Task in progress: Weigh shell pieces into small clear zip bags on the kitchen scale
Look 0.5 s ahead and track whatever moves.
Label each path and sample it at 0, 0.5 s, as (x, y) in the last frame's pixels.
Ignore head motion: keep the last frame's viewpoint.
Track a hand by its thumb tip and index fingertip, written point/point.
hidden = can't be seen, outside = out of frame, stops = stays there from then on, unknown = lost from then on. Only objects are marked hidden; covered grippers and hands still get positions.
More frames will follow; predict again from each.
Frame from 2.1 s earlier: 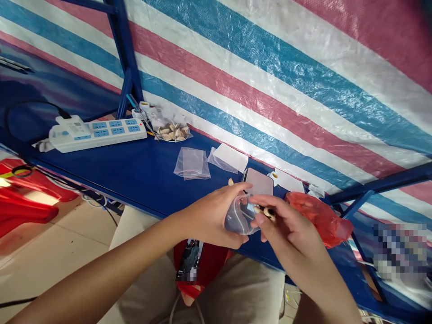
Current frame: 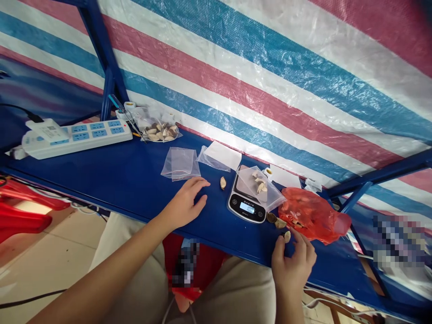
left hand: (207, 196)/(211, 185) (219, 190)/(228, 186)
right hand: (281, 236)/(289, 228) (270, 227)/(267, 213)

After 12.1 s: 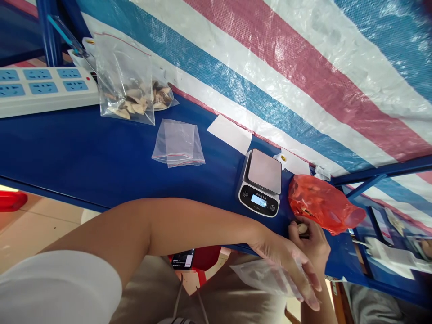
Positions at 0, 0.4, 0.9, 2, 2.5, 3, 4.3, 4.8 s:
small bunch of shell pieces: (302, 229) (335, 243) (327, 246) (317, 266) (309, 256) (311, 264) hidden hidden
left hand: (289, 301)/(320, 295) (296, 297)/(318, 283) (301, 302)/(314, 288) (309, 307)/(313, 288) unknown
right hand: (294, 224)/(295, 221) (338, 231)/(343, 229) (320, 237)/(323, 236) (306, 262)/(301, 254) (302, 262)/(303, 253) (312, 277)/(308, 265) (359, 196)/(330, 194) unknown

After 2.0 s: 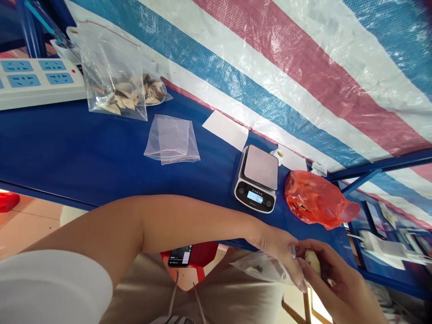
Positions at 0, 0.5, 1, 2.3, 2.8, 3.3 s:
small bunch of shell pieces: (311, 261) (304, 251) (306, 259) hidden hidden hidden
right hand: (301, 257)/(297, 249) (298, 257)/(298, 248) (307, 271)/(303, 259) (354, 191)/(326, 189) unknown

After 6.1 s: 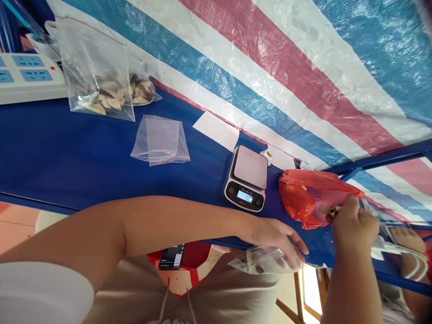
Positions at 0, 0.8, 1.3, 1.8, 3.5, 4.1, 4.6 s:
small clear zip bag: (263, 261) (253, 172) (253, 172) (253, 172) (252, 170) stops
handful of shell pieces: (333, 213) (289, 233) (289, 229) (295, 235) hidden hidden hidden
left hand: (294, 276)/(305, 255) (233, 106)/(229, 110) (232, 140)/(213, 149) (228, 144)/(216, 149) (240, 154)/(233, 153) (235, 138)/(229, 142) (227, 133)/(223, 138)
right hand: (347, 198)/(330, 207) (310, 223)/(288, 232) (310, 222)/(290, 231) (317, 227)/(291, 231) (266, 184)/(261, 190) (281, 189)/(274, 192) (277, 201)/(273, 203)

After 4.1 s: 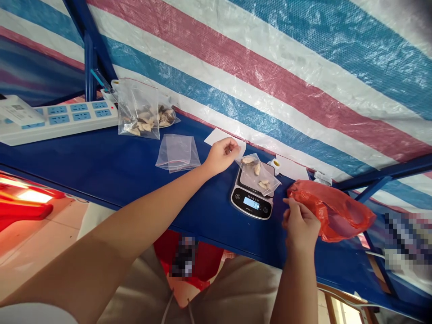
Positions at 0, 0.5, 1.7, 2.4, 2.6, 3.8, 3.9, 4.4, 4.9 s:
small pale shell piece: hidden hidden hidden hidden hidden (284, 202) (277, 194) hidden hidden
left hand: (240, 148)/(235, 152) (233, 144)/(229, 149) (245, 161)/(248, 159) (245, 165)/(249, 164) (245, 165)/(249, 164) (242, 158)/(244, 156) (244, 159)/(245, 158) (242, 153)/(242, 154) (234, 146)/(234, 146)
right hand: (288, 196)/(282, 200) (287, 210)/(284, 212) (267, 198)/(261, 184) (266, 183)/(267, 184) (259, 180)/(262, 186) (280, 202)/(286, 202) (273, 194)/(280, 194) (287, 199)/(295, 201) (298, 218)/(300, 219)

